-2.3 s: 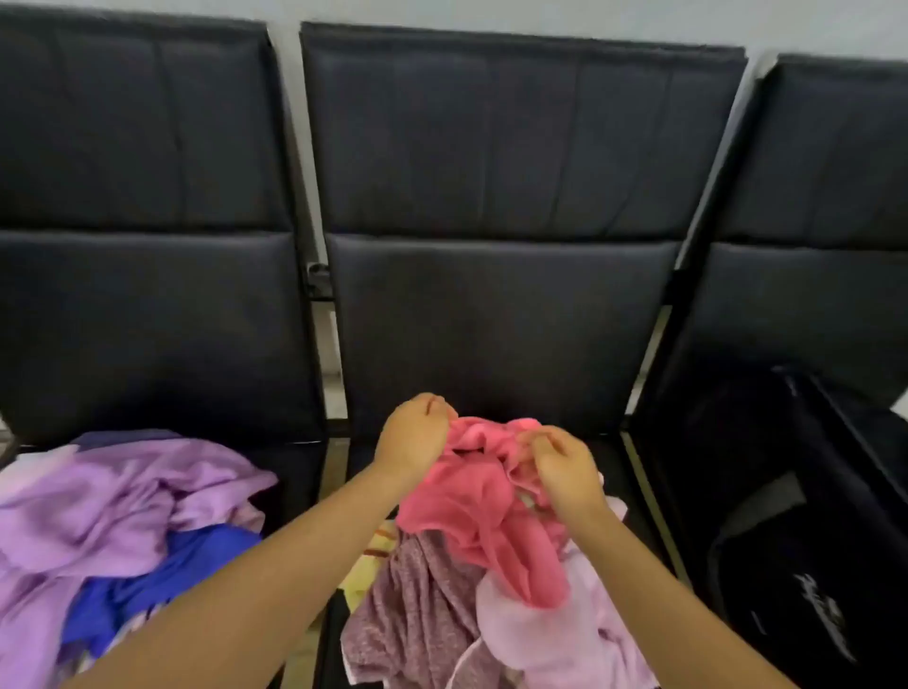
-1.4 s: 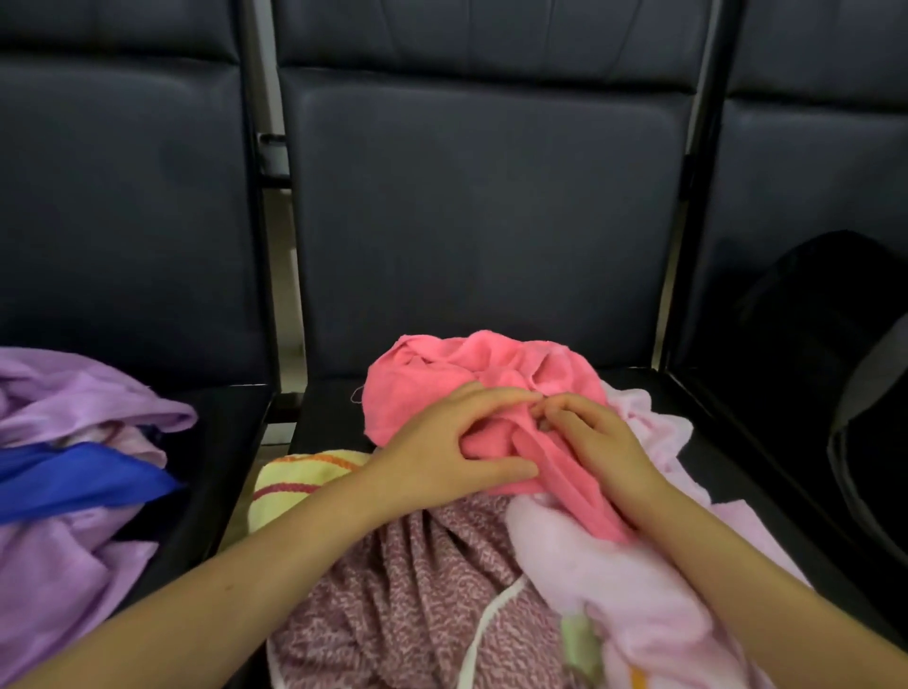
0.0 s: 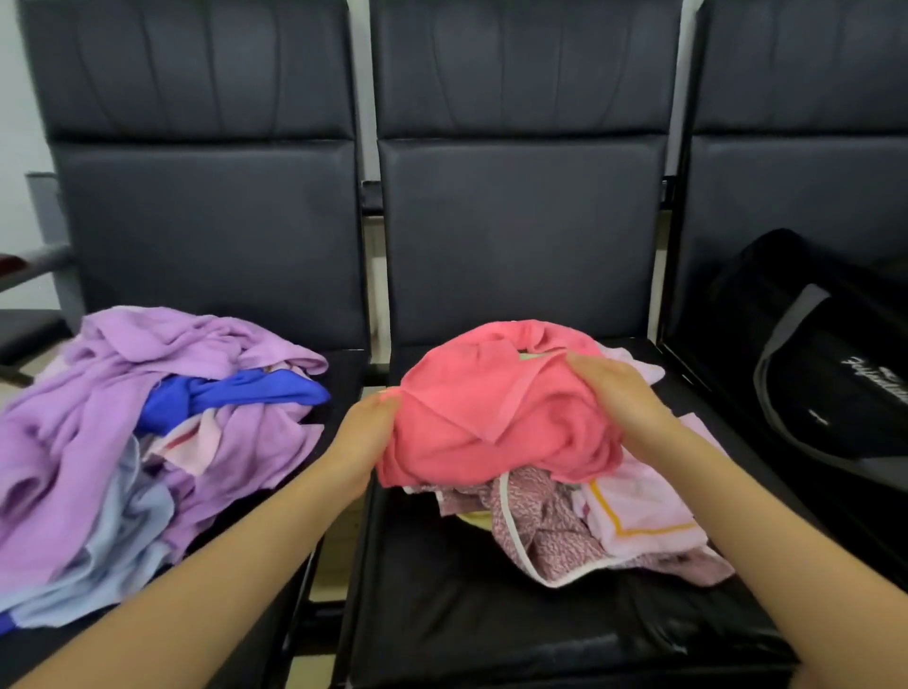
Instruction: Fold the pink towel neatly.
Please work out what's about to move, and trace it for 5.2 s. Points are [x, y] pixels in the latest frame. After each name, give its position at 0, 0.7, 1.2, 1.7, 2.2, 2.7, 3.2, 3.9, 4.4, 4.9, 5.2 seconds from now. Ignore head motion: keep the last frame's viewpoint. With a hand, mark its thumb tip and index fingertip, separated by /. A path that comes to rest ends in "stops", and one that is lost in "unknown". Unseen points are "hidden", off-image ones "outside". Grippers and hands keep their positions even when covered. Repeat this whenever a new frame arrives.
bright coral-pink towel: [497, 405] [508, 418] [497, 417] [476, 416] [503, 285] [606, 273] [537, 541] [538, 539] [524, 445] [528, 479] [532, 526]
left hand: [388, 395]/[401, 396] [519, 475]/[486, 493] [456, 384]/[472, 399] [452, 363]/[459, 378] [425, 205]/[447, 216] outside [471, 401]/[471, 394] [453, 368]/[454, 381] [430, 279]/[429, 311] [419, 342]/[409, 352] [424, 361]/[409, 357]
right hand: [569, 352]/[551, 364] [573, 388]/[568, 408] [521, 461]/[532, 448] [478, 415]/[476, 404] [543, 195]/[529, 197] outside [564, 379]/[552, 385] [581, 421]/[599, 438] [586, 283]/[590, 295] [537, 321]/[544, 304] [552, 349]/[551, 341]

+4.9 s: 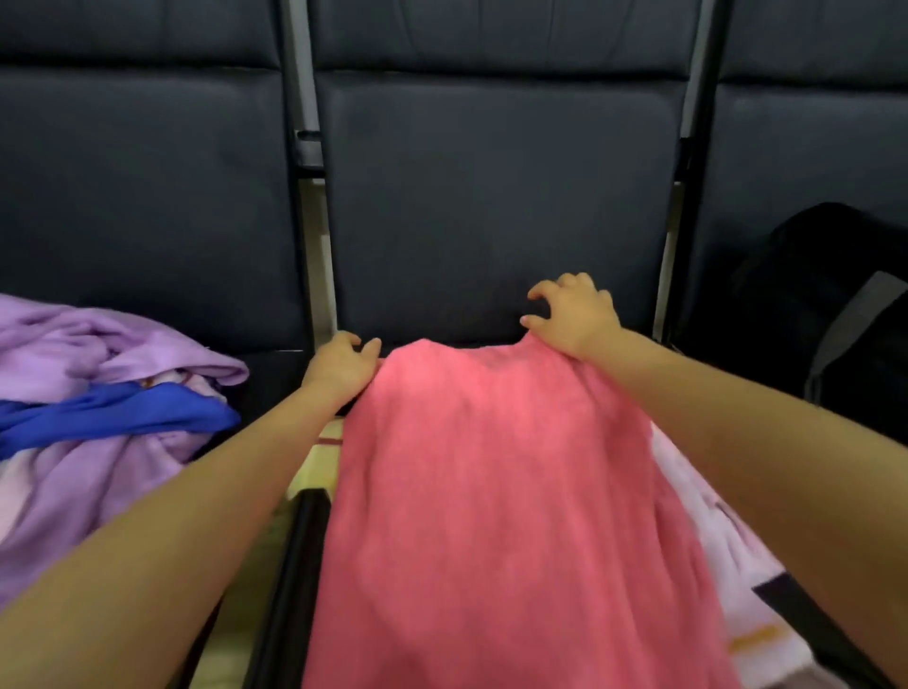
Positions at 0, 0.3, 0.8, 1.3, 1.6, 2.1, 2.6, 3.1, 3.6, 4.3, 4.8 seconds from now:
bright coral-pink towel: [511, 519] [517, 602] [532, 665] [543, 677] [558, 658] [523, 604] [534, 670] [511, 626] [477, 544] [488, 527] [486, 520]
left hand: [373, 340]/[362, 352] [371, 369]/[354, 363] outside [470, 636]/[462, 670] [391, 456]/[395, 478] [420, 443]/[404, 451] [501, 667]/[456, 604] [460, 610]/[453, 642] [418, 469]/[412, 468] outside [488, 610]/[470, 550]
right hand: [524, 315]/[532, 293] [547, 355]/[545, 343] [647, 560]/[718, 593] [662, 585]/[719, 616] [656, 466]/[647, 455] [618, 438]/[633, 409] outside [554, 639]/[582, 645] [512, 480]/[514, 475] [532, 688]/[534, 671] [533, 510]/[561, 486]

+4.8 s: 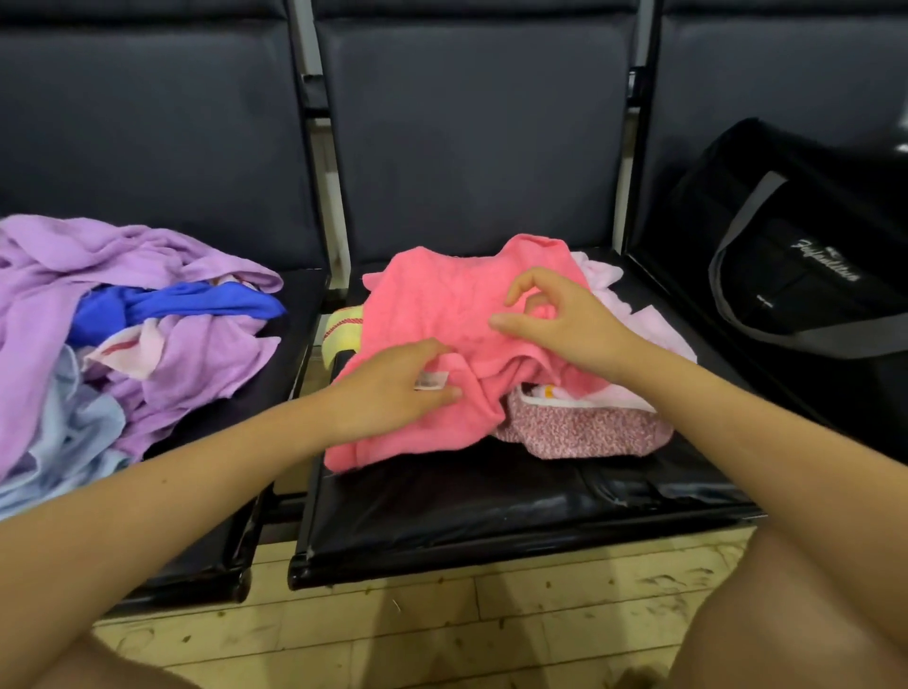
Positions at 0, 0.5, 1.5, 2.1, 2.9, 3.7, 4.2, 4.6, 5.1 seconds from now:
bright coral-pink towel: [461, 334] [465, 336] [473, 336] [477, 340] [478, 387] [479, 374] [476, 382] [478, 379] [474, 316]
left hand: [463, 386]/[453, 362] [387, 299]/[395, 313] [383, 318]/[381, 310] [409, 342]/[398, 357] [428, 434]/[422, 459] [376, 319]/[371, 332] [382, 298]/[377, 314] [399, 308]/[383, 325] [335, 188]/[335, 216]
right hand: [487, 318]/[507, 309] [529, 409]/[532, 361] [580, 295]/[574, 308] [558, 297]/[566, 308] [585, 394]/[611, 409] [584, 283]/[575, 295] [560, 269]/[553, 278] [554, 270]/[547, 277] [595, 116]/[594, 141]

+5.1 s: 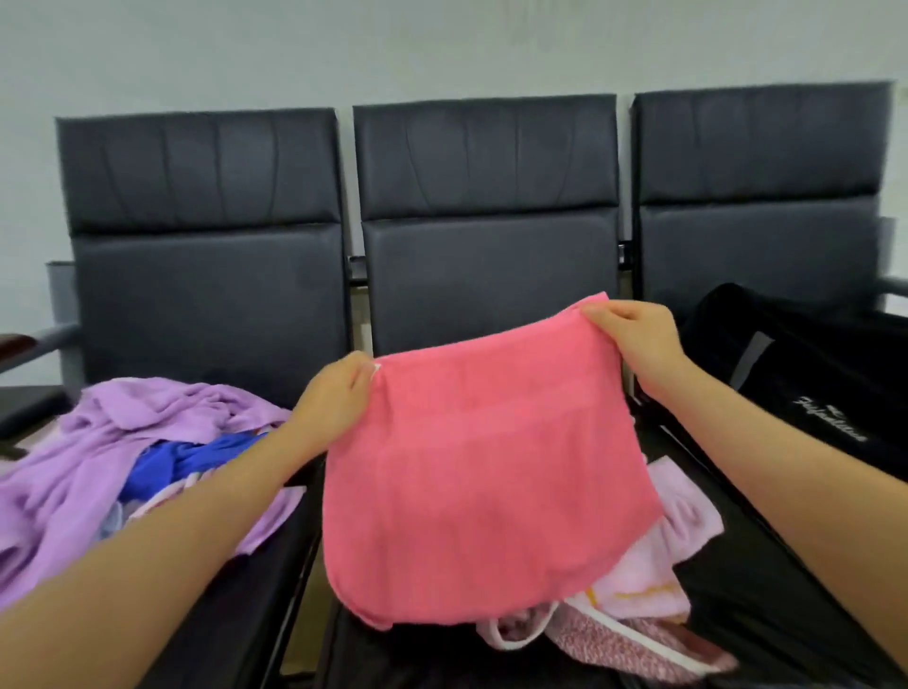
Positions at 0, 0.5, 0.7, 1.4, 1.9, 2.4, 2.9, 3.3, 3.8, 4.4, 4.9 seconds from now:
bright coral-pink towel: [490, 476] [488, 322] [503, 365] [535, 536] [537, 565] [538, 538] [519, 526] [519, 501] [528, 495] [528, 504] [525, 507]
left hand: [369, 362]/[368, 385] [323, 167]/[299, 181] [330, 130]/[311, 154] [426, 376]/[419, 395] [417, 412]/[409, 391] [524, 571]/[538, 573] outside/[505, 654] [504, 570]/[486, 551] [416, 468]/[408, 490] [379, 479]/[394, 478] [386, 495]/[406, 480]
right hand: [586, 305]/[588, 320] [654, 125]/[641, 118] [647, 128]/[637, 129] [609, 371]/[599, 369] [605, 401]/[617, 389] [597, 523]/[603, 537] [547, 660]/[560, 644] [548, 569]/[559, 543] [658, 465]/[683, 491] [662, 472]/[681, 495] [661, 478]/[685, 513]

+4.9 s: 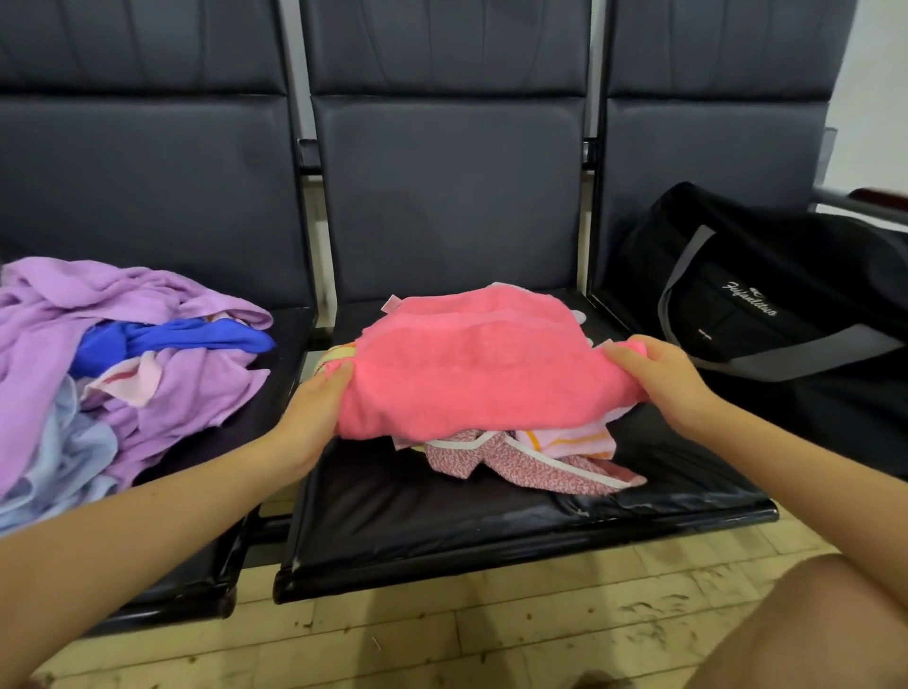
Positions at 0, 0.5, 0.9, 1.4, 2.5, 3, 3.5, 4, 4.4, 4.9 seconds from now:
bright coral-pink towel: [482, 369] [485, 390] [481, 357] [477, 340] [479, 344] [486, 338] [475, 345] [436, 352] [453, 350] [433, 348]
left hand: [351, 363]/[370, 351] [367, 384]/[380, 398] [344, 292]/[360, 295] [354, 275]/[361, 301] [372, 344]/[374, 355] [383, 315]/[383, 313] [374, 340]/[376, 350] [364, 339]/[368, 327] [426, 339]/[421, 325] [399, 311]/[417, 315]
right hand: [603, 343]/[621, 370] [596, 378]/[606, 405] [593, 286]/[617, 325] [563, 268]/[587, 286] [559, 316]/[582, 333] [569, 305]/[571, 314] [556, 267]/[542, 276] [461, 322]/[451, 321] [488, 330]/[499, 339] [455, 293]/[452, 305]

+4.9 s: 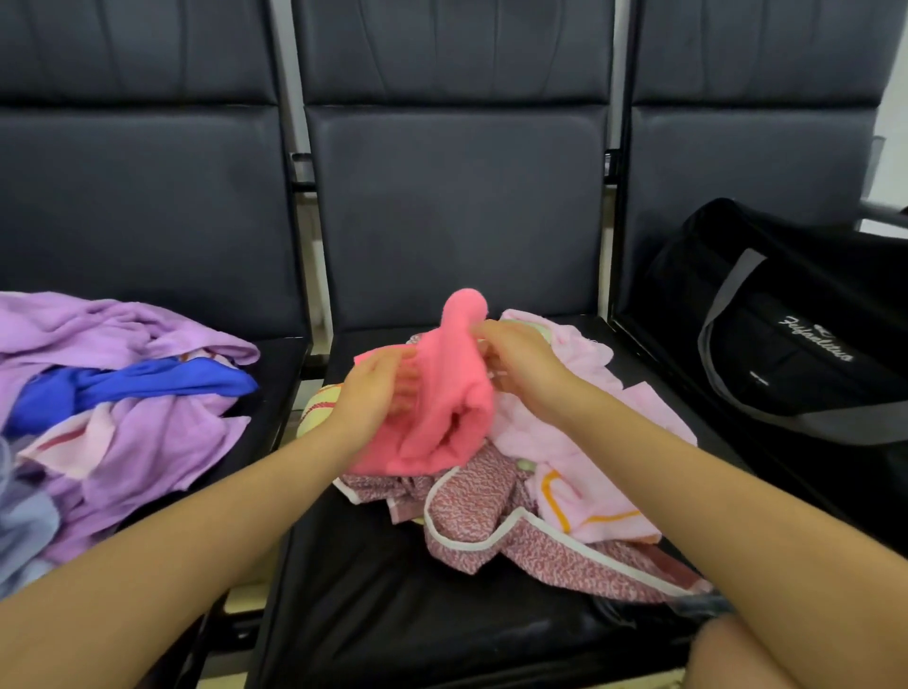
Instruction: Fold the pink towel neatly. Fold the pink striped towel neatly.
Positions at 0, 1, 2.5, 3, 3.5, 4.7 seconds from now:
bright coral-pink towel: [440, 398] [384, 406] [373, 337] [375, 299] [408, 324] [406, 323]
pale pink towel with orange stripe: [582, 455] [582, 455] [582, 455] [582, 455] [582, 455] [580, 415]
left hand: [400, 352]/[421, 355] [348, 395]/[348, 404] [330, 312]/[340, 308] [336, 307]/[334, 304] [370, 324]/[359, 339] [507, 298]/[517, 303]
right hand: [466, 333]/[462, 348] [385, 398]/[411, 410] [413, 359]/[416, 354] [420, 284]/[423, 281] [456, 300]/[482, 297] [599, 313]/[609, 337]

